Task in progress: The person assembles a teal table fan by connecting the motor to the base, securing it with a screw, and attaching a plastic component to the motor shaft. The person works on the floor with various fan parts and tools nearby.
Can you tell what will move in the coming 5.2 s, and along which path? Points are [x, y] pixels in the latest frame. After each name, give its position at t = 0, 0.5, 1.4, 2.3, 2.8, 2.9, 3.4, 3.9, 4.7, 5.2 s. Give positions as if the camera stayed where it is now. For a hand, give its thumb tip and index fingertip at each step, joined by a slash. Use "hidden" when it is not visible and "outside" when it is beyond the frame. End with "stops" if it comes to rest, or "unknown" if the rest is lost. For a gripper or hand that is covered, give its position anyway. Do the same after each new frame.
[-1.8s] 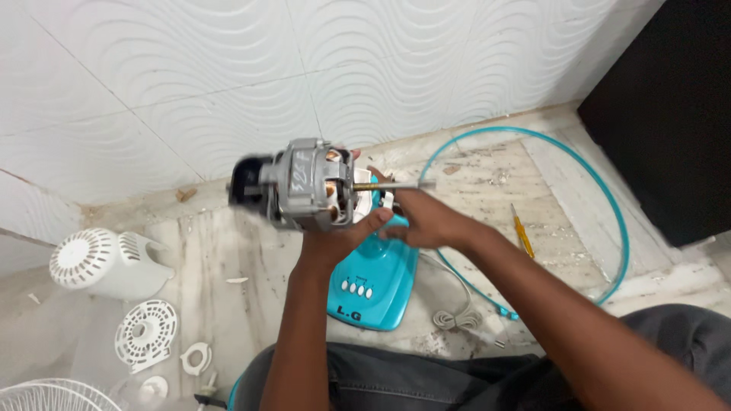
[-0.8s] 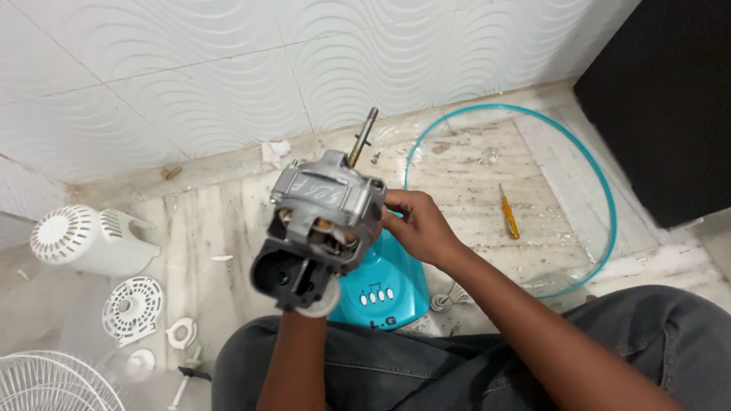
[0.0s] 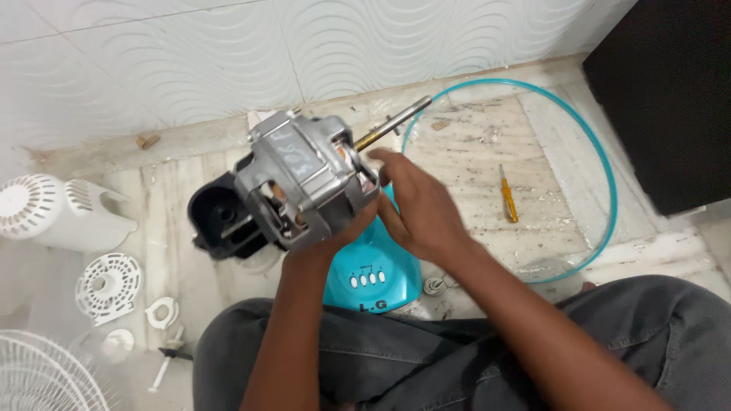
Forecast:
metal fan motor: [299, 183] [303, 172] [300, 169] [311, 204] [345, 165] [348, 160] [346, 181] [339, 167] [338, 144] [345, 148]
teal fan base: [372, 266] [368, 260] [371, 279] [378, 283] [372, 286] [370, 291] [374, 308] [374, 308] [372, 291] [377, 287]
left hand: [379, 189]/[355, 170] [381, 189]/[361, 176] [373, 186]/[357, 174] [362, 234]/[236, 187] [292, 166]/[278, 96] [290, 158]/[294, 92] [280, 181]/[273, 103] [271, 179]/[256, 108] [325, 186]/[351, 170] [330, 187]/[352, 175]
right hand: [378, 198]/[376, 160] [385, 196]/[376, 168] [372, 190]/[374, 196] [381, 182]/[387, 202] [380, 176]/[385, 202] [385, 174]/[382, 186] [412, 172]/[398, 95] [424, 153]/[402, 118] [375, 179]/[386, 210] [381, 179]/[389, 216]

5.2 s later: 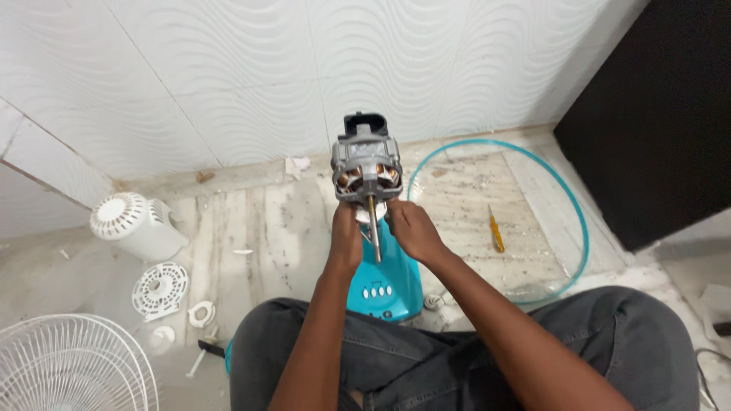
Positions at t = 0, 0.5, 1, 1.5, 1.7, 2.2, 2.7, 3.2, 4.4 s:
metal fan motor: [367, 163] [365, 159] [362, 158] [350, 155] [355, 159] [370, 150] stops
teal fan base: [383, 276] [382, 273] [375, 271] [367, 269] [371, 271] [373, 260] stops
black gearbox cover with white pin: [207, 349] [207, 349] [207, 349] [207, 349] [207, 349] [207, 349] [207, 349] [200, 331] [212, 321]
left hand: [352, 198]/[369, 192] [351, 200]/[368, 192] [349, 200]/[366, 200] [312, 202]/[344, 208] [323, 202]/[348, 209] [322, 199]/[322, 204] [194, 300]/[197, 280] [190, 340]/[199, 311] [202, 325]/[210, 308]
right hand: [391, 194]/[396, 227] [390, 197]/[390, 216] [393, 197]/[389, 220] [424, 255]/[421, 250] [410, 247]/[409, 243] [405, 250]/[404, 245] [402, 255]/[402, 249] [406, 258]/[403, 252] [407, 258]/[405, 251]

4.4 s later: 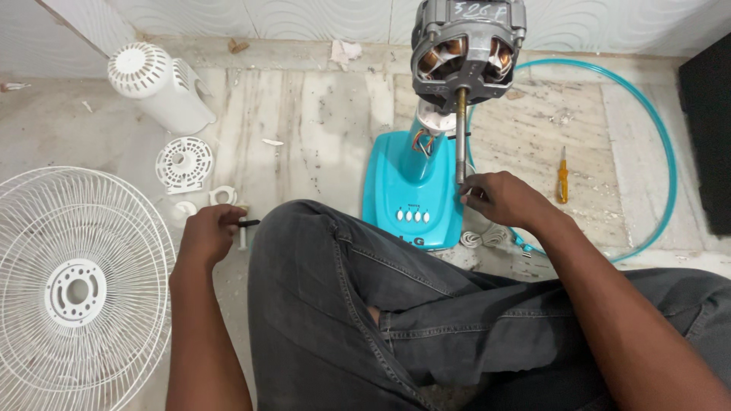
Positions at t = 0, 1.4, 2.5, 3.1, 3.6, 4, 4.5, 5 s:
black gearbox cover with white pin: [242, 225] [453, 0] outside outside outside outside outside outside
small white plastic gear: hidden [446, 1] hidden outside outside outside outside [539, 71]
left hand: [232, 227]/[241, 212] [403, 13]/outside outside outside outside outside outside outside
right hand: [467, 203]/[465, 193] [606, 58]/[610, 38] outside outside outside outside outside [604, 34]/[565, 31]

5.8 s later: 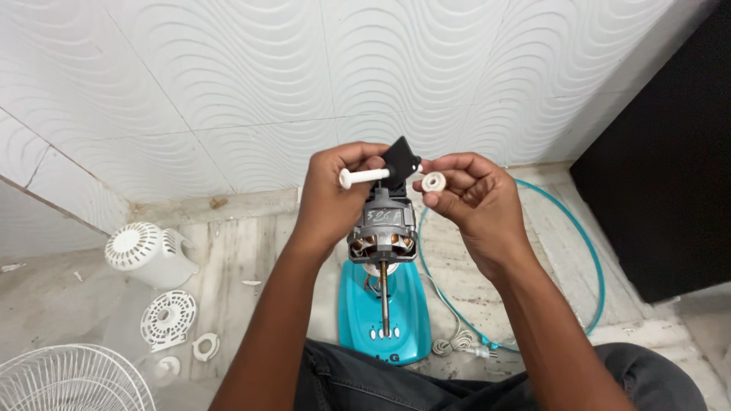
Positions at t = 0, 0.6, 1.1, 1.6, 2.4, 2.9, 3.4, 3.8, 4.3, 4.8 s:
metal fan motor: [384, 226] [384, 226] [384, 226] [383, 229] [411, 266] [410, 265] [407, 261] [408, 261] [405, 257] [403, 249]
black gearbox cover with white pin: [395, 166] [393, 163] [406, 158] [423, 154] [456, 190] [421, 200] [427, 197] [423, 200] [416, 200] [408, 203]
small white plastic gear: [433, 182] [416, 175] [400, 178] [413, 168] [436, 201] hidden hidden hidden hidden hidden
left hand: [377, 170]/[394, 152] [380, 164]/[394, 154] [387, 153]/[392, 153] [380, 175]/[394, 179] [394, 213]/[407, 198] [390, 206]/[401, 191] [389, 204]/[407, 196] [388, 205]/[405, 194] [381, 193]/[401, 190] [376, 190]/[396, 186]
right hand: [425, 193]/[432, 162] [411, 191]/[411, 160] [399, 190]/[415, 136] [412, 177]/[415, 148] [445, 214]/[452, 187] [420, 216]/[419, 188] [426, 217]/[425, 190] [424, 218]/[421, 191] [422, 224]/[415, 195] [436, 231]/[410, 200]

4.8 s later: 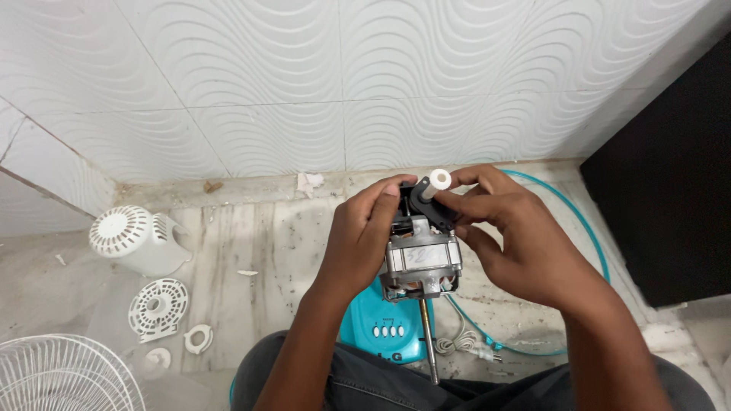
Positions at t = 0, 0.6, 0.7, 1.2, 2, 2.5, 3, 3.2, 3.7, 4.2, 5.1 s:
metal fan motor: [421, 255] [427, 260] [428, 260] [422, 261] [414, 251] [416, 249] [421, 242] [419, 240] [419, 235] [411, 230] [410, 233]
black gearbox cover with white pin: [429, 203] [439, 198] [439, 196] [423, 195] [409, 185] [407, 183] [407, 178] [406, 181] [408, 182] [401, 179] [402, 182]
left hand: [394, 188]/[414, 183] [400, 190]/[422, 179] [391, 197]/[410, 169] [387, 201]/[411, 161] [394, 175]/[393, 162] [386, 163]/[382, 180] [407, 200]/[418, 149] [407, 183]/[408, 157] [396, 197]/[412, 159] [387, 203]/[381, 147] [381, 201]/[381, 168]
right hand: [460, 236]/[432, 201] [458, 187]/[462, 151] [458, 172]/[467, 140] [467, 151]/[462, 109] [422, 213]/[430, 150] [416, 207]/[416, 158] [419, 179]/[412, 153] [423, 172]/[413, 150] [423, 171]/[416, 151] [424, 195]/[415, 150] [432, 170]/[420, 131]

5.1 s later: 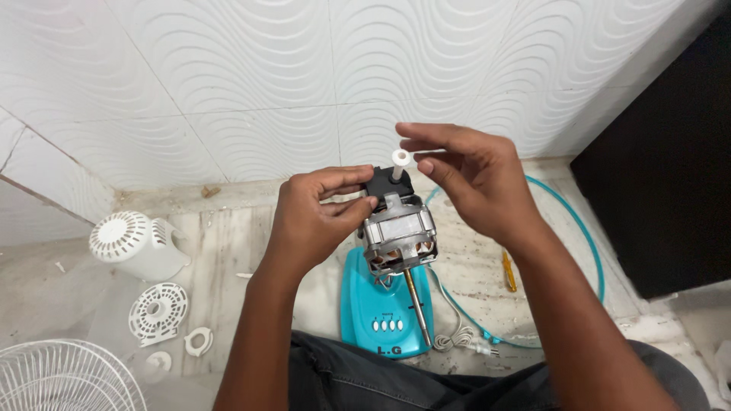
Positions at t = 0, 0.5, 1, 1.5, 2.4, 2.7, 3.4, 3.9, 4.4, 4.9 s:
left hand: [370, 201]/[370, 169] [374, 200]/[375, 169] [381, 199]/[379, 165] [374, 182]/[382, 157] [378, 177]/[381, 162] [377, 172]/[385, 155] [371, 185]/[371, 166] [376, 187]/[372, 169] [371, 180]/[371, 167] [371, 161]/[367, 163]
right hand: [417, 168]/[404, 132] [405, 162]/[399, 160] [407, 164]/[398, 152] [406, 160]/[401, 142] [412, 159]/[404, 150] [416, 160]/[402, 156] [425, 190]/[414, 167] [412, 189]/[404, 172] [413, 189]/[403, 169] [410, 197]/[401, 166]

